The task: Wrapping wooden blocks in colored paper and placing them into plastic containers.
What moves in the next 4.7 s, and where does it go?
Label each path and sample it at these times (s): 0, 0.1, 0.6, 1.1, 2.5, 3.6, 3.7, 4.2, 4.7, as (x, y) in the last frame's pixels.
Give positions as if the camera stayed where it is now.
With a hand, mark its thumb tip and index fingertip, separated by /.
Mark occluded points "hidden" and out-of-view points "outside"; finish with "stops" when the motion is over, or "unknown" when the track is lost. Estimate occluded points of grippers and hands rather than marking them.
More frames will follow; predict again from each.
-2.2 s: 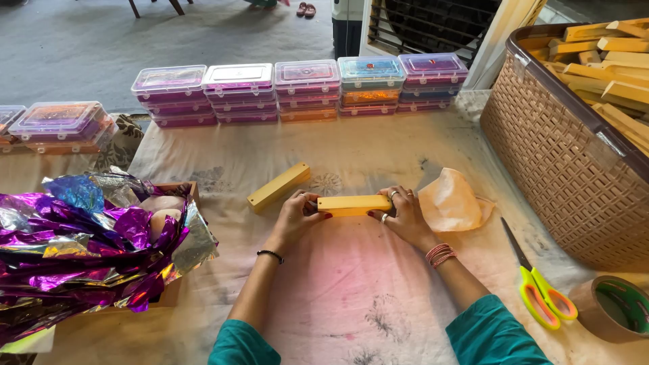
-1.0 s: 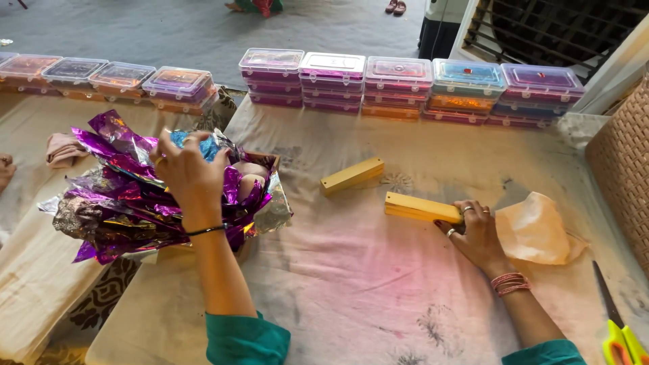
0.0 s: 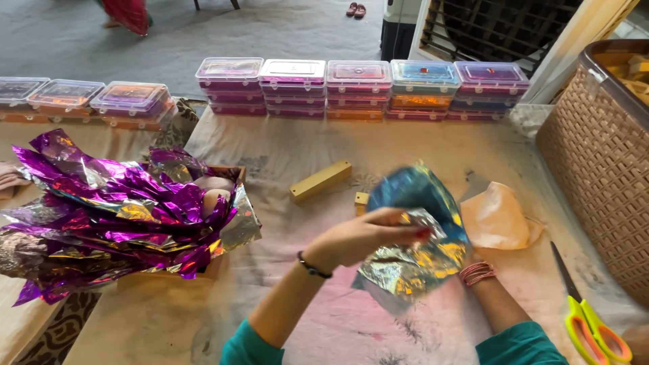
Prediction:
wooden block: (362, 202) (377, 203) (408, 202) (408, 202) (399, 202) (384, 222) (386, 238) (396, 265) (399, 253)
blue and silver foil sheet: (414, 238) (407, 262) (355, 227) (365, 239) (376, 252) (381, 243) (382, 241) (385, 245) (381, 230)
left hand: (413, 229)/(422, 220) (425, 236)/(436, 237) (376, 193)/(379, 201) (363, 192)/(358, 190) (386, 301)/(379, 231) (378, 237)/(374, 206) (350, 231)/(354, 202) (364, 213)/(351, 186) (382, 198)/(382, 189)
right hand: (419, 227)/(428, 201) (423, 227)/(425, 199) (404, 225)/(425, 183) (393, 259)/(385, 252) (415, 218)/(415, 196) (408, 244)/(406, 228) (409, 256)/(409, 236) (415, 276)/(412, 249) (424, 271)/(415, 247)

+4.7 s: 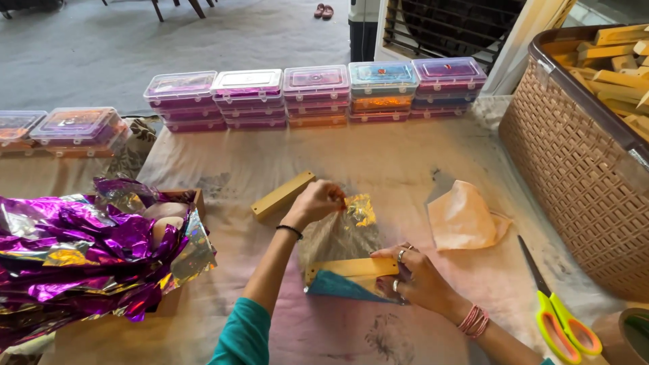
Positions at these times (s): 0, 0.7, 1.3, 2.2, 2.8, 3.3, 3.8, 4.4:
wooden block: (355, 270) (355, 259) (350, 258) (350, 259) (347, 259) stops
left hand: (343, 210)/(342, 201) (352, 301)/(356, 267) (315, 273)/(310, 255) (318, 265)/(313, 243) (321, 267)/(315, 249) (316, 262)/(314, 259) (313, 255)/(311, 254) (313, 250)/(307, 245)
right hand: (387, 283)/(376, 258) (380, 269)/(375, 245) (377, 268)/(374, 240) (387, 265)/(382, 241) (388, 260)/(393, 250) (391, 256)/(394, 252) (392, 252)/(395, 251) (378, 261)/(379, 244)

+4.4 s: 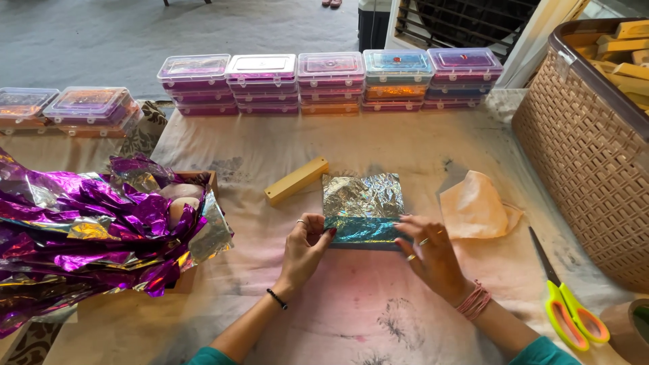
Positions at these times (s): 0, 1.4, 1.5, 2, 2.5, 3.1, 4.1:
wooden block: (365, 234) (376, 238) (380, 239) (377, 239) (380, 243) (371, 242) (376, 244)
blue and silver foil sheet: (363, 211) (364, 207) (367, 208) (365, 207) (378, 210) (374, 215) (377, 241)
left hand: (332, 229)/(327, 224) (370, 250)/(374, 227) (372, 248)/(374, 228) (370, 249)/(374, 229) (371, 249)/(371, 227) (345, 219)/(321, 193) (353, 241)/(356, 228)
right hand: (398, 241)/(401, 224) (389, 249)/(382, 227) (397, 233)/(402, 212) (396, 210)/(399, 212) (417, 245)/(404, 224) (400, 254)/(401, 231) (411, 242)/(403, 234)

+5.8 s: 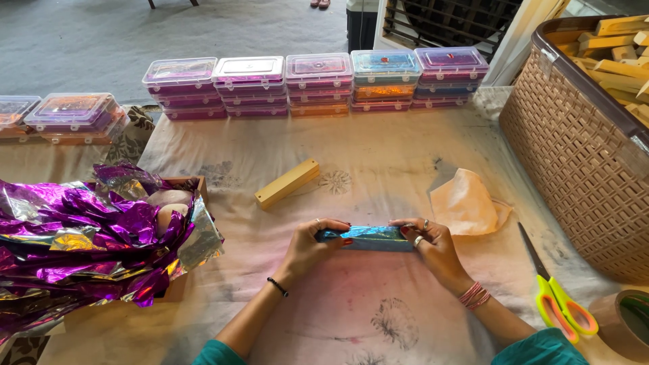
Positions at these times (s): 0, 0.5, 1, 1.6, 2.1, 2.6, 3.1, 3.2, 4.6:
wooden block: (365, 239) (363, 239) (365, 242) (364, 240) (356, 236) (352, 238) (353, 231) (358, 218) (373, 173)
blue and silver foil sheet: (365, 237) (363, 237) (365, 240) (364, 239) (356, 236) (352, 238) (353, 231) (358, 218) (373, 173)
left hand: (346, 243)/(348, 230) (342, 235)/(343, 225) (349, 240)/(344, 229) (350, 241)/(344, 226) (343, 231)/(335, 221) (338, 223)/(330, 222) (335, 219)/(327, 214) (330, 215)/(320, 206) (234, 175)/(217, 171)
right hand: (407, 233)/(395, 227) (398, 242)/(390, 234) (400, 236)/(394, 230) (402, 236)/(393, 228) (386, 248)/(382, 227) (380, 257)/(378, 224) (386, 247)/(383, 227) (391, 233)/(393, 215) (385, 197)/(393, 171)

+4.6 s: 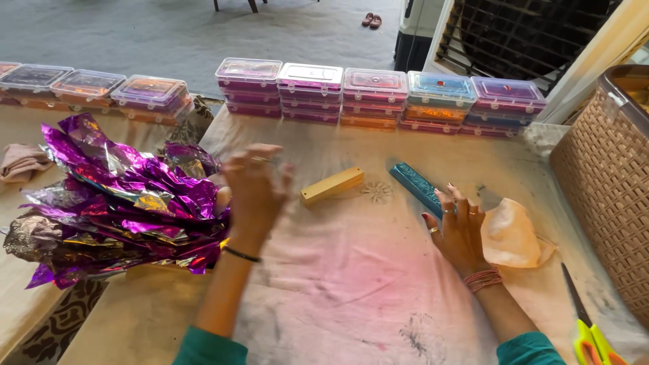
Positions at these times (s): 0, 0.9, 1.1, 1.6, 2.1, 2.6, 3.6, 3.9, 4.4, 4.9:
purple and silver foil sheet: hidden (181, 160) (182, 157) (171, 137) (323, 200) (372, 252) (404, 247) (406, 246) (407, 244) (406, 239)
purple and silver foil sheet: hidden hidden hidden (161, 137) (311, 193) (348, 253) (246, 137) (48, 136) (152, 150) (124, 180)
left hand: (291, 169)/(277, 163) (156, 171)/(144, 171) (153, 169)/(143, 169) (128, 155)/(125, 160) (320, 186)/(305, 177) (380, 230)/(367, 212) (208, 178)/(209, 158) (116, 159)/(111, 124) (176, 149)/(175, 138) (163, 209)/(159, 193)
right hand: (425, 215)/(438, 191) (429, 214)/(442, 191) (429, 215)/(442, 192) (430, 214)/(443, 192) (419, 219)/(433, 195) (400, 250)/(401, 234) (427, 243)/(423, 232) (424, 240)/(420, 230) (426, 239)/(421, 229) (428, 241)/(422, 222)

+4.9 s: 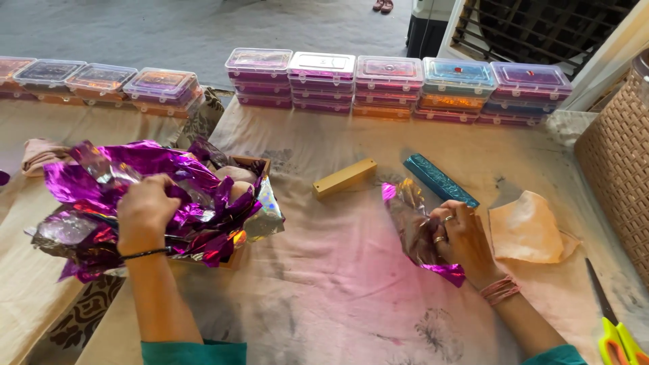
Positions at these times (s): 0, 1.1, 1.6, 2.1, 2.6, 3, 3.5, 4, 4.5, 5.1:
purple and silver foil sheet: (418, 231) (337, 189) (299, 190) (262, 206) (295, 205) (401, 227) (421, 222) (405, 236) (404, 256) (407, 252)
smooth beige stone: (240, 192) (240, 192) (237, 190) (208, 166) (202, 198) stops
left hand: (176, 200)/(171, 185) (189, 192)/(196, 189) (218, 220)/(209, 211) (217, 222)/(216, 203) (216, 194)/(181, 160) (365, 275)/(352, 170) (374, 213)/(370, 212) (375, 293)/(386, 275) (381, 317)/(404, 296) (401, 297)/(389, 296)
right hand: (441, 234)/(435, 214) (283, 183)/(296, 182) (246, 211)/(255, 189) (205, 180)/(216, 151) (229, 186)/(237, 163) (427, 159)/(402, 171) (466, 229)/(464, 221) (457, 256)/(449, 244) (434, 265)/(434, 263) (420, 271)/(426, 229)

